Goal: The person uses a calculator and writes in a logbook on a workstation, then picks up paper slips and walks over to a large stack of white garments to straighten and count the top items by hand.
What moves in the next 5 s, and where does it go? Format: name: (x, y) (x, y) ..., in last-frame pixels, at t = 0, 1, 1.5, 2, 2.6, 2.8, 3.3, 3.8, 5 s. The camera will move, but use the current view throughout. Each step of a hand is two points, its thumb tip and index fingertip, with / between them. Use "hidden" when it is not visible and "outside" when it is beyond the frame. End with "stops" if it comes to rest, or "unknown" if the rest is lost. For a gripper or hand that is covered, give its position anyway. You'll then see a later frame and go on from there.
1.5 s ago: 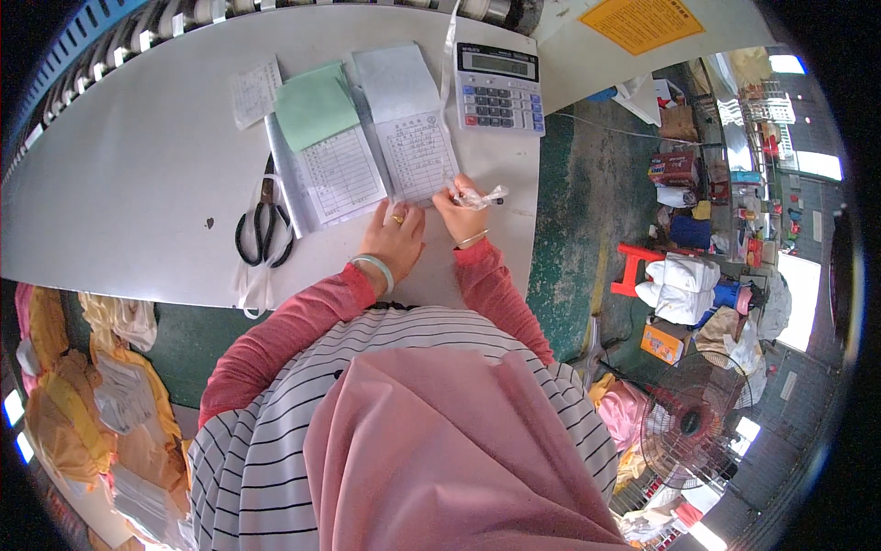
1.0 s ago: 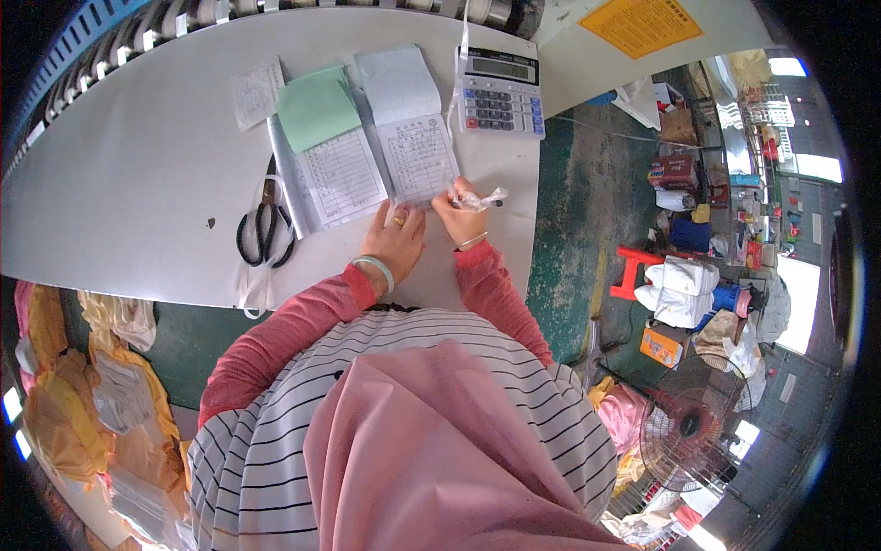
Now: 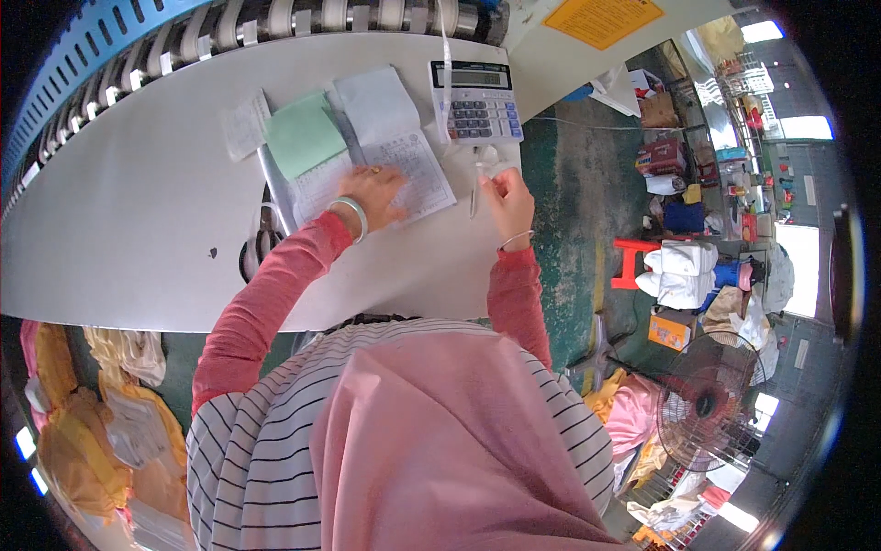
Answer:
pen with white ribbon tether: (476, 187) (464, 159) stops
left hand: (402, 216)/(401, 187) (354, 176)/(324, 139) (406, 207)/(399, 161) (407, 214)/(407, 173) (411, 216)/(408, 176) (409, 213)/(408, 176) (407, 201)/(409, 179) (409, 203)/(409, 182) (374, 178)/(400, 142)
right hand: (479, 179)/(497, 188) (449, 202)/(452, 208) (448, 197)/(456, 199) (443, 190)/(459, 179) (440, 192)/(452, 174) (440, 190)/(451, 172) (445, 191)/(453, 181) (446, 187)/(447, 189) (451, 191)/(447, 176)

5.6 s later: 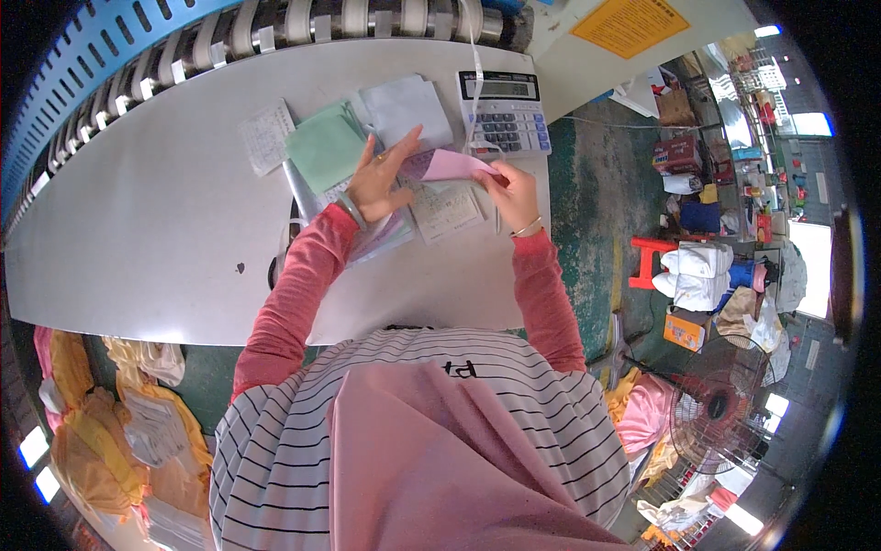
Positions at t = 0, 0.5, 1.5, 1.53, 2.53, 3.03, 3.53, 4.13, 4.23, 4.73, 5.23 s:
small carbon-copy receipt book: (431, 176) (434, 176) (433, 175) (433, 175) (426, 155) (415, 143) (405, 138) (405, 138) (405, 138) hidden hidden
pink paper slip: (450, 165) (454, 137) (525, 111) (535, 111) (491, 98) (477, 106) (505, 130) (335, 323) (311, 376) (256, 549) outside
desktop calculator: (504, 113) (504, 113) (504, 113) (504, 113) (498, 116) (478, 132) (484, 135) (484, 135) (484, 135) hidden hidden
left hand: (413, 199)/(417, 129) (407, 169)/(408, 120) (404, 169)/(409, 125) (404, 169)/(411, 126) (445, 234)/(457, 209) (435, 219)/(452, 201) (458, 215)/(440, 168) (351, 310)/(346, 304) (314, 359)/(311, 347) (240, 526)/(229, 507) outside
right hand: (477, 176)/(484, 174) (490, 162)/(494, 161) (546, 139)/(544, 152) (559, 141)/(555, 153) (473, 75)/(491, 67) (445, 94)/(468, 87) (492, 100)/(502, 106) (391, 257)/(371, 229) (343, 311)/(319, 269) (237, 503)/(242, 514) (227, 549)/outside

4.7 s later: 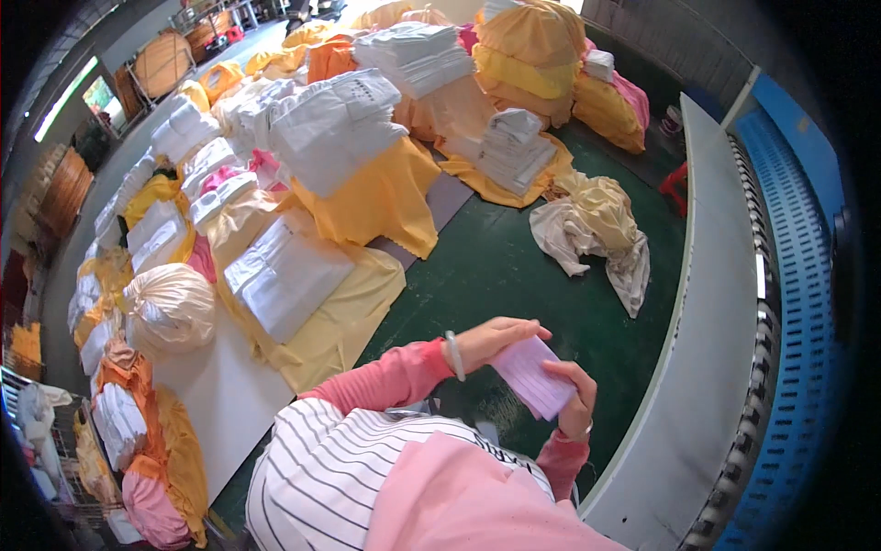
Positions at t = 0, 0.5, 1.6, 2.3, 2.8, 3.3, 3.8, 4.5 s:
pink paper slip: (533, 375) (448, 151) (360, 89) (347, 97) (338, 101) (333, 88) stops
left hand: (538, 340)/(551, 338) (437, 181)/(440, 170) (347, 124)/(345, 123) (343, 125)/(341, 128) (338, 136)/(336, 137) (372, 283)/(373, 282) (380, 384)/(378, 384) (293, 449)/(292, 446)
right hand: (561, 384)/(547, 370) (470, 184)/(465, 176) (373, 101)/(372, 103) (360, 113)/(361, 115) (348, 118)/(352, 116) (336, 116)/(338, 117) (305, 265)/(309, 265) (234, 330)/(240, 330)

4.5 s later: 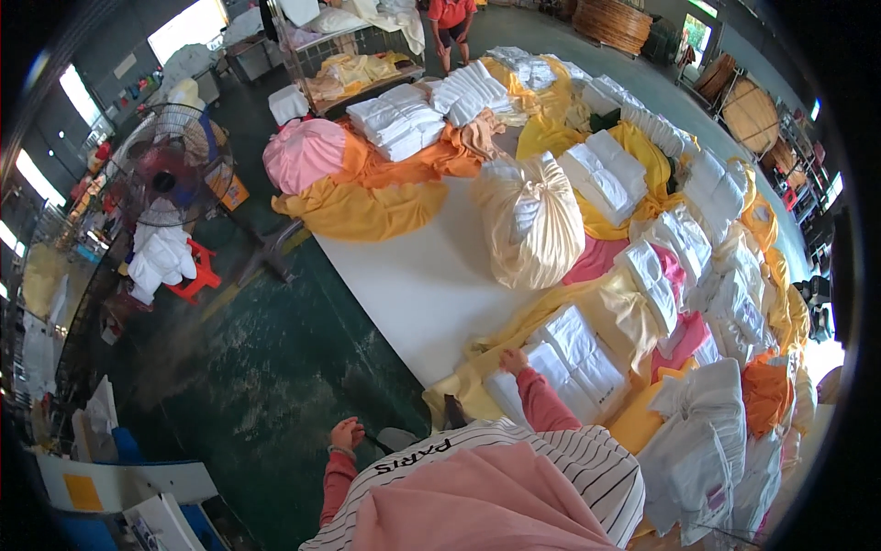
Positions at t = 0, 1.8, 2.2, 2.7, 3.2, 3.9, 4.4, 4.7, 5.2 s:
left hand: (352, 421)/(355, 418) (299, 500)/(295, 496) (268, 517)/(265, 515) (209, 459)/(211, 456) (171, 417)/(173, 415) (138, 322)/(138, 320) (147, 290)/(149, 290) (147, 292)/(146, 288) (151, 297)/(151, 296)
right hand: (497, 353)/(497, 357) (309, 350)/(305, 349) (331, 356)/(334, 355) (291, 357)/(293, 359) (223, 331)/(225, 334) (179, 268)/(180, 260) (149, 282)/(144, 274) (150, 281)/(147, 279) (150, 268)/(148, 263)

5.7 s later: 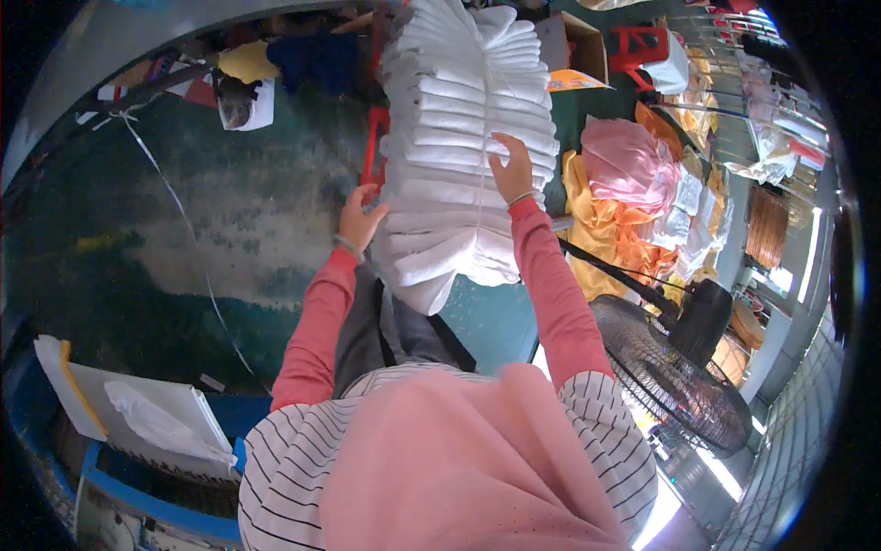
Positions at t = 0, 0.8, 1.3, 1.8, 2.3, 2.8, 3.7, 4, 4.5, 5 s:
tied bundle of folded white garments: (465, 149) (465, 149) (465, 149) (465, 149) (465, 149) (465, 152) (463, 155) (462, 158) (462, 162) (465, 172)
left hand: (386, 207)/(375, 187) (441, 138)/(431, 96) (439, 149)/(434, 112) (425, 175)/(415, 143) (409, 192)/(394, 172) (413, 194)/(404, 177) (412, 218)/(386, 200) (412, 223)/(380, 210) (419, 263)/(374, 248) (429, 281)/(393, 280)
right hand: (492, 155)/(495, 135) (459, 113)/(456, 87) (444, 90)/(445, 81) (446, 123)/(441, 105) (443, 153)/(433, 133) (450, 150)/(439, 151) (444, 185)/(436, 175) (442, 203)/(430, 182) (439, 230)/(430, 208) (442, 235)/(429, 211)

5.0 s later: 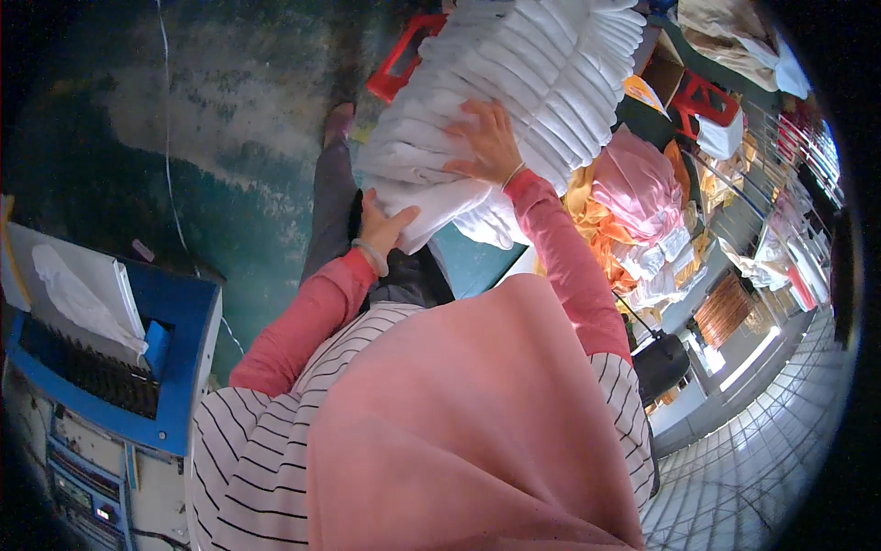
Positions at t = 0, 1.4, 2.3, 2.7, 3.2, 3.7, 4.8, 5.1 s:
tied bundle of folded white garments: (502, 113) (499, 112) (511, 96) (503, 105) (503, 102) stops
left hand: (417, 210)/(373, 192) (377, 171)/(379, 168) (369, 176)/(396, 181) (393, 193)/(397, 192) (392, 195)/(388, 188) (392, 194)/(387, 188) (387, 190)/(395, 191) (386, 189)/(394, 191)
right hand: (451, 166)/(450, 135) (433, 182)/(433, 156) (428, 217)/(427, 196) (435, 224)/(431, 207) (424, 189)/(421, 160) (429, 185)/(420, 172) (442, 147)/(436, 119) (446, 128)/(450, 94)

